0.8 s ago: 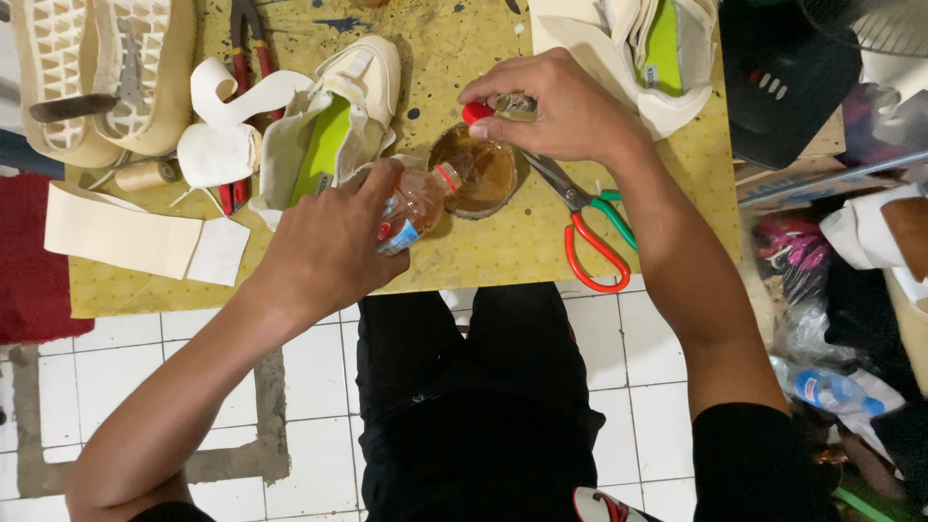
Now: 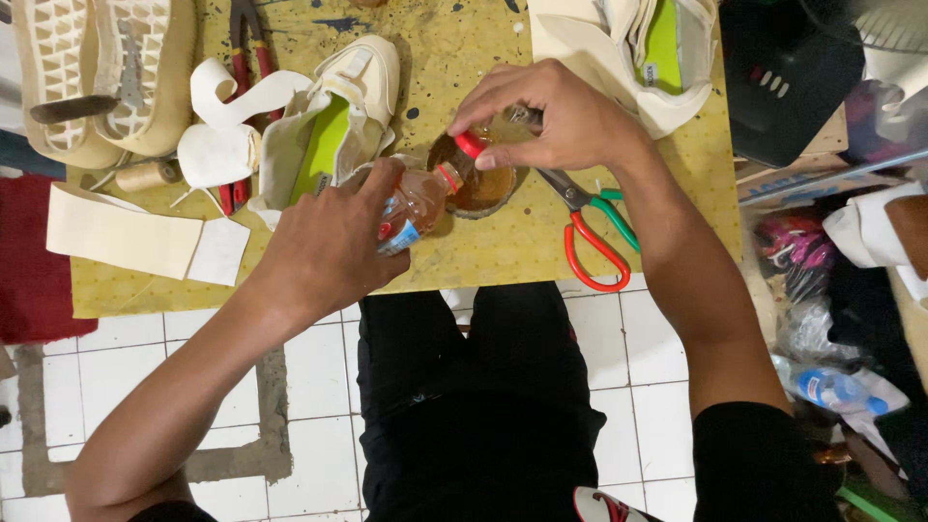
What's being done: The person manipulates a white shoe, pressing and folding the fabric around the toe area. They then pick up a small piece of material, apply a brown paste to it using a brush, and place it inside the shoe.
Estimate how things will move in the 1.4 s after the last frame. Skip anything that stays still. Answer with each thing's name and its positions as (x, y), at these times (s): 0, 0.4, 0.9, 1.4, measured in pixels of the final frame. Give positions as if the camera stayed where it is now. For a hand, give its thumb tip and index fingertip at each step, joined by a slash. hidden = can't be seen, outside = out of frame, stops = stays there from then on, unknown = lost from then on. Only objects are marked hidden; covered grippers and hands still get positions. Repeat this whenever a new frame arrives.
clear plastic bottle with blue label: (412, 207) (413, 207) (425, 205) (427, 193)
red bottle cap: (470, 144) (472, 153) (464, 163) (462, 146)
left hand: (398, 255)/(393, 185) (410, 255)/(403, 173) (424, 250)/(417, 166) (431, 239)/(419, 158)

